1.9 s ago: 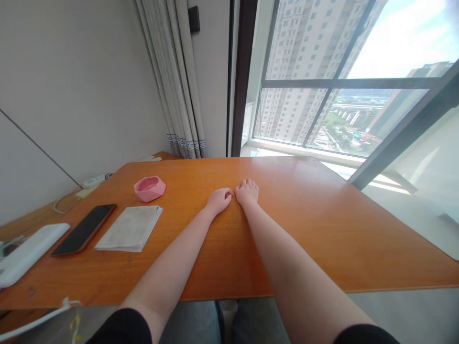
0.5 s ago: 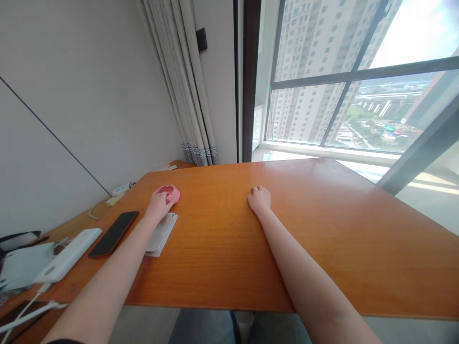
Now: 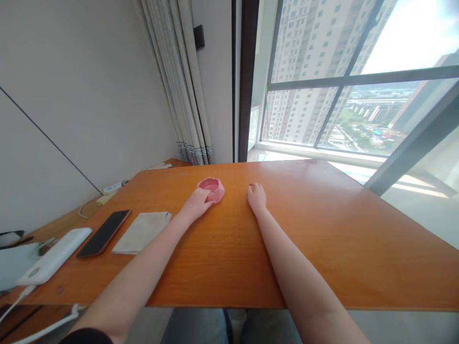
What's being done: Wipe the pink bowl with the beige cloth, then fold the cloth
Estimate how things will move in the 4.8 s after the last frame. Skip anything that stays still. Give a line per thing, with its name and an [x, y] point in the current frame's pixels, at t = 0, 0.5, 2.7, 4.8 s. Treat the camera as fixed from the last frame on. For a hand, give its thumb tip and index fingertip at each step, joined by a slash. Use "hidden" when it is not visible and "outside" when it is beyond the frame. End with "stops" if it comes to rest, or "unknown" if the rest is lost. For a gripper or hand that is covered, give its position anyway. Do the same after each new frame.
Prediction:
pink bowl: [211, 190] [235, 195] [235, 198] [222, 188]
beige cloth: [142, 232] [142, 232] [251, 174] [233, 195]
left hand: [215, 202]/[211, 202] [239, 209]/[237, 206] [224, 190]/[222, 187] [223, 194]/[215, 188]
right hand: [250, 187]/[249, 184] [242, 184]/[237, 186] [248, 189]/[239, 186] [230, 206]/[224, 202]

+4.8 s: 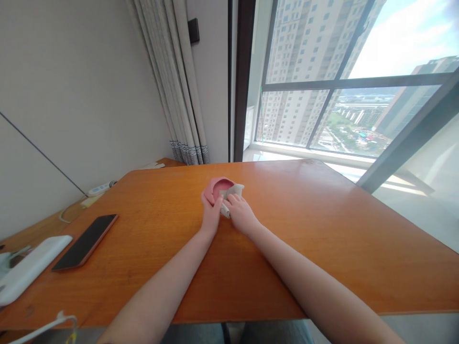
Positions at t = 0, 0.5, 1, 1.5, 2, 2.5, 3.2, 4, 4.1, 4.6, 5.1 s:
left hand: [219, 196]/[211, 189] [217, 195]/[209, 189] [213, 200]/[213, 195] [219, 196]/[214, 192] [225, 196]/[221, 191] [224, 198]/[216, 191] [222, 196]/[217, 190] [224, 197]/[215, 187] [224, 197]/[214, 186] [224, 196]/[215, 190] [226, 198]/[218, 190]

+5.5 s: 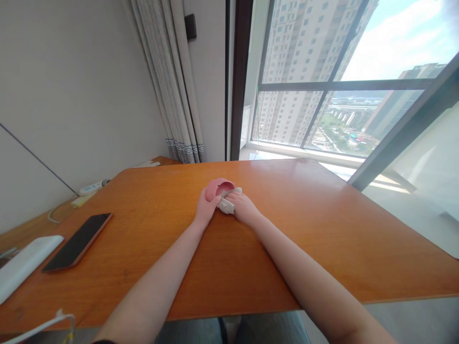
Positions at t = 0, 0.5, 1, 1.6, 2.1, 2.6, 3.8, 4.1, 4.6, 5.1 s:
beige cloth: [227, 201] [226, 201] [226, 203] [237, 190] [219, 198] [225, 202] [228, 199] [230, 199] [217, 203] [228, 199]
right hand: [225, 206]/[221, 205] [226, 206]/[222, 206] [224, 207]/[222, 207] [231, 200]/[231, 180] [219, 212]/[210, 196] [222, 205]/[220, 199] [218, 208]/[219, 200] [222, 205]/[223, 202] [216, 206]/[216, 203] [222, 205]/[220, 202]

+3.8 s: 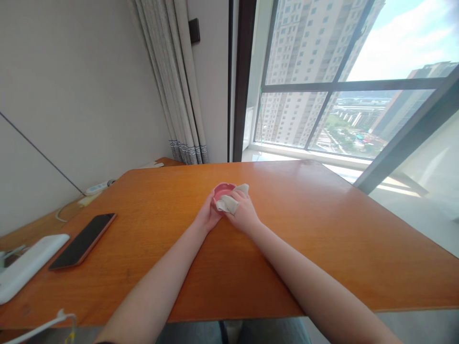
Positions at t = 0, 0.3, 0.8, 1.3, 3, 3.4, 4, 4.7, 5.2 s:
beige cloth: [230, 201] [232, 200] [220, 204] [230, 201] [225, 202] [226, 203] [251, 188] [248, 192] [239, 194]
left hand: [216, 191]/[227, 190] [214, 189]/[229, 190] [215, 192]/[224, 194] [216, 191]/[221, 185] [210, 188]/[219, 185] unknown
right hand: [220, 209]/[221, 201] [224, 206]/[225, 204] [218, 208]/[218, 205] [224, 207]/[222, 203] [223, 209]/[220, 208] [222, 209]/[220, 210] [243, 192]/[239, 178] [240, 192]/[240, 178] [232, 197]/[240, 179]

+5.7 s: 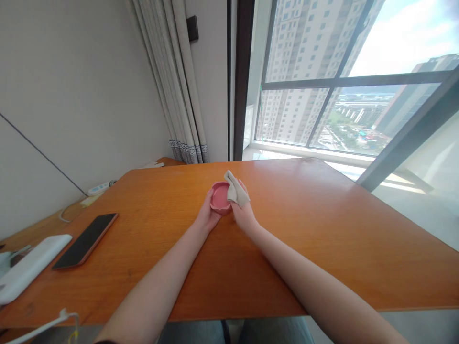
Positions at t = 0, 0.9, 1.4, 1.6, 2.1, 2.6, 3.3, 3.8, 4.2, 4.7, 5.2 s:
pink bowl: [222, 198] [228, 195] [225, 195] [232, 200] [226, 195] [223, 192] [225, 191] [226, 197] [231, 202] [220, 195] [228, 204]
beige cloth: [237, 190] [247, 190] [242, 189] [246, 186] [243, 188] [243, 189] [243, 190] [244, 188] [244, 186] [237, 193] [240, 185]
right hand: [229, 197]/[232, 178] [241, 188]/[237, 176] [240, 189]/[237, 177] [243, 185]/[235, 178] [236, 191]/[240, 174] unknown

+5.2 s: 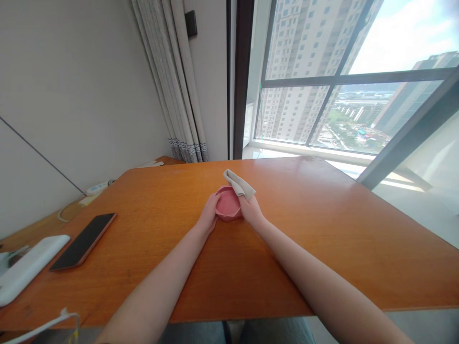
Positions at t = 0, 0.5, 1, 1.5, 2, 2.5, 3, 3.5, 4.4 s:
pink bowl: [228, 204] [225, 199] [225, 196] [220, 196] [219, 195] [226, 198] [231, 200] [227, 197] [227, 201]
beige cloth: [240, 184] [242, 188] [243, 191] [238, 195] [235, 203] [240, 204] [245, 203] [241, 206] [242, 205]
left hand: [222, 193]/[224, 191] [214, 192]/[217, 190] [218, 193]/[219, 192] [213, 193]/[217, 192] [207, 194]/[211, 190] [216, 194]/[216, 189] [219, 193]/[220, 193] [215, 193]/[215, 194] [215, 192]/[218, 190]

